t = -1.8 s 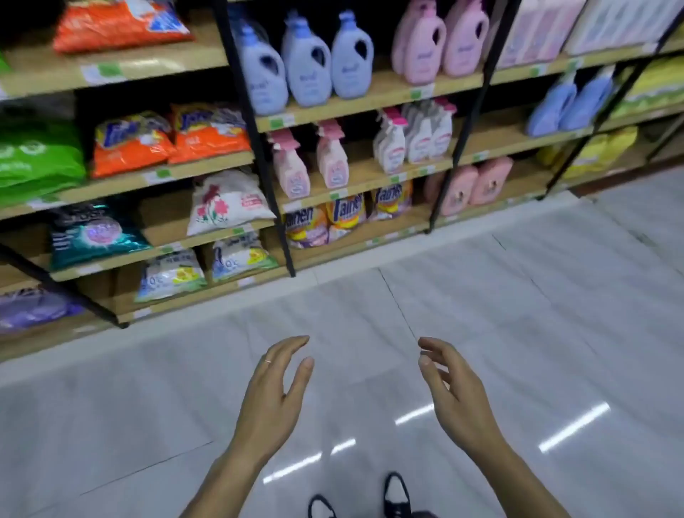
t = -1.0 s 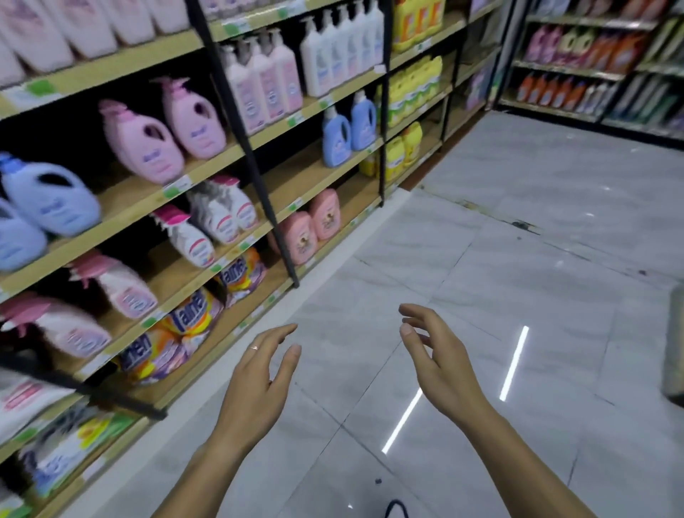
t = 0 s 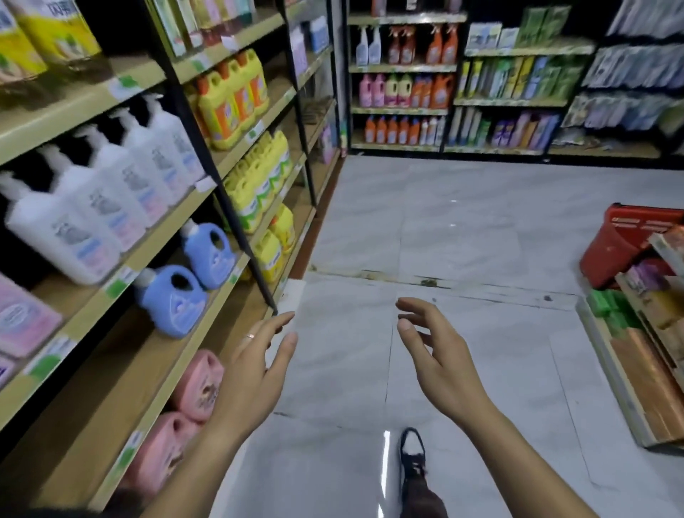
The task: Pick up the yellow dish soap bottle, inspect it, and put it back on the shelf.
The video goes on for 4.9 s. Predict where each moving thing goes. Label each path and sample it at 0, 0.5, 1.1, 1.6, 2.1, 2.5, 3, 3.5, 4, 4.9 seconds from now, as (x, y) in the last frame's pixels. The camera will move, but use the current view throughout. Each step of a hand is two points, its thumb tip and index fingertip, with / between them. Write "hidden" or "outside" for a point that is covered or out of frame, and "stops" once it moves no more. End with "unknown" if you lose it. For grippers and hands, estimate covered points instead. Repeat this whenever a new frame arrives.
yellow dish soap pump bottle: (13, 56) (13, 56) (13, 56) outside outside outside outside outside (15, 84) (41, 90)
left hand: (290, 334)/(294, 313) (269, 197)/(263, 195) (86, 125)/(74, 118) outside (14, 46)/outside (16, 50)/outside (11, 12)/outside (38, 16)/outside outside outside
right hand: (405, 322)/(398, 303) (339, 175)/(331, 169) (144, 112)/(127, 103) (17, 31)/(3, 4) outside outside outside outside (8, 36)/outside (19, 36)/outside

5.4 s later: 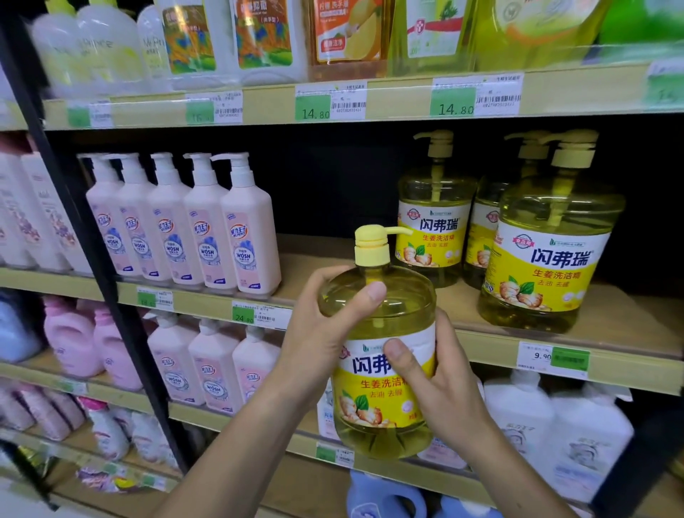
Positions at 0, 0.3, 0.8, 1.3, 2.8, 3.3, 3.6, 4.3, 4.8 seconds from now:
yellow dish soap pump bottle: (379, 352) (380, 354) (386, 355) (388, 342) (367, 282) (377, 274) (378, 282) (375, 282) (377, 307)
left hand: (380, 291)/(361, 274) (377, 291)/(358, 273) (395, 296)/(368, 277) (387, 263)/(376, 276) (341, 275)/(391, 286) (335, 268)/(344, 247) (338, 248)/(362, 248) (363, 251)/(384, 266) (396, 320)/(400, 308)
right hand: (392, 338)/(399, 301) (392, 335)/(399, 299) (405, 322)/(395, 306) (385, 319)/(386, 296) (386, 240)/(352, 265) (387, 232)/(362, 255) (398, 231)/(369, 256) (377, 242)/(383, 250) (384, 292)/(407, 270)

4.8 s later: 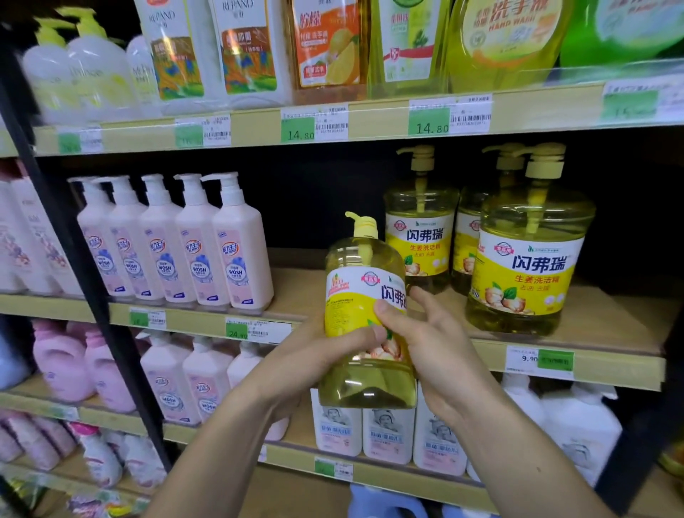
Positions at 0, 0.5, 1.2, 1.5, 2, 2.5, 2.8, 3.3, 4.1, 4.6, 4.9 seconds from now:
yellow dish soap pump bottle: (367, 318) (367, 344) (363, 355) (360, 358) (364, 345) (365, 330) (364, 314) (347, 294) (352, 288) (355, 294) (347, 293)
left hand: (385, 330)/(388, 318) (384, 408)/(370, 341) (377, 414)/(350, 345) (373, 421)/(369, 365) (353, 332)/(369, 327) (333, 291)/(373, 309) (333, 280)/(373, 297) (320, 282)/(368, 294) (316, 287)/(337, 299) (356, 259)/(378, 278) (329, 250)/(373, 274)
right hand: (373, 303)/(395, 280) (360, 376)/(394, 282) (350, 429)/(381, 307) (348, 409)/(378, 293) (377, 317)/(388, 262) (364, 279)/(361, 294) (374, 260)/(368, 290) (370, 259)/(357, 278) (358, 250)/(366, 255) (367, 259)/(377, 237) (385, 260)/(377, 242)

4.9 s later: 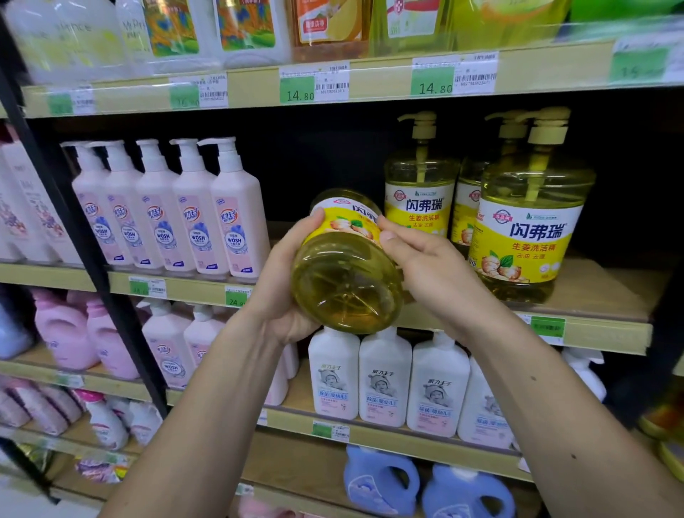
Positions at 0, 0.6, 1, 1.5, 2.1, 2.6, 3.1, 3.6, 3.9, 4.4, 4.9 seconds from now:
yellow dish soap pump bottle: (346, 258) (349, 255) (356, 273) (371, 279) (385, 309) (383, 358) (375, 329) (384, 298) (367, 278) (369, 276) (407, 236)
left hand: (329, 215)/(372, 240) (315, 230)/(366, 243) (325, 261)/(366, 269) (346, 286)/(357, 282) (377, 365)/(364, 309) (365, 360)/(367, 301) (377, 362)/(365, 319) (369, 310)/(360, 275) (415, 296)/(389, 275) (371, 249)/(388, 259) (389, 217)/(395, 231)
right hand: (385, 226)/(376, 209) (386, 235)/(381, 251) (365, 274)/(354, 273) (369, 315)/(380, 269) (367, 380)/(377, 307) (385, 357)/(381, 309) (376, 394)/(372, 313) (358, 334)/(395, 285) (352, 324)/(390, 260) (389, 264)/(399, 232) (410, 223)/(417, 208)

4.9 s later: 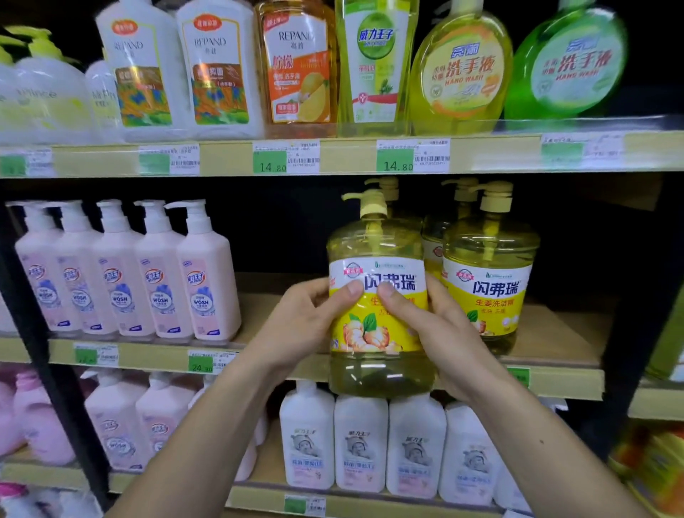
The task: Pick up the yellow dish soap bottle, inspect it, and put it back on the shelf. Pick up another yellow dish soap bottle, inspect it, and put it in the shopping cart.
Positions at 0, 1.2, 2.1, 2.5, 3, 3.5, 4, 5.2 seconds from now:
yellow dish soap pump bottle: (379, 299) (355, 274) (301, 268) (300, 269) (300, 269) (301, 268) (343, 260) (393, 259)
yellow dish soap pump bottle: (402, 219) (402, 219) (402, 219) (373, 251) (362, 260) (333, 264) (362, 241) (515, 432)
left hand: (362, 282)/(367, 291) (345, 274)/(349, 254) (310, 259)/(290, 251) (307, 261)/(288, 250) (306, 261)/(286, 248) (304, 260)/(285, 248) (349, 252)/(327, 243) (455, 474)/(408, 398)
right hand: (383, 290)/(388, 270) (349, 273)/(383, 245) (330, 264)/(339, 247) (347, 217)/(379, 214) (351, 262)/(390, 245) (353, 291)/(382, 227) (391, 302)/(423, 209) (428, 365)/(409, 326)

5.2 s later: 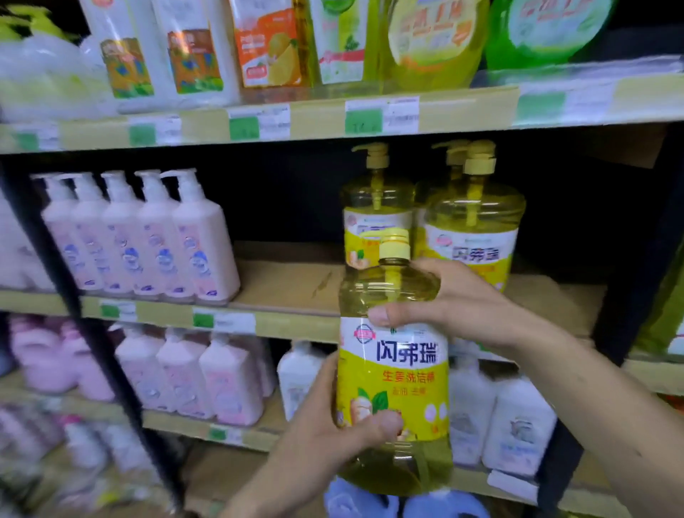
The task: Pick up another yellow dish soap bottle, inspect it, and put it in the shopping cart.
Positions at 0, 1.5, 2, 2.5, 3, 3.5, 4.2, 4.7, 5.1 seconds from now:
yellow dish soap pump bottle: (393, 368) (274, 374) (230, 368) (301, 312) (269, 361) (226, 427) (245, 384) (304, 382) hidden
left hand: (399, 421)/(374, 355) (311, 306)/(335, 330) (326, 386)/(283, 274) (319, 375)/(281, 286) (257, 424)/(271, 357) (320, 402)/(264, 324) (321, 402)/(225, 327) unknown
right hand: (375, 321)/(373, 287) (349, 296)/(318, 305) unknown

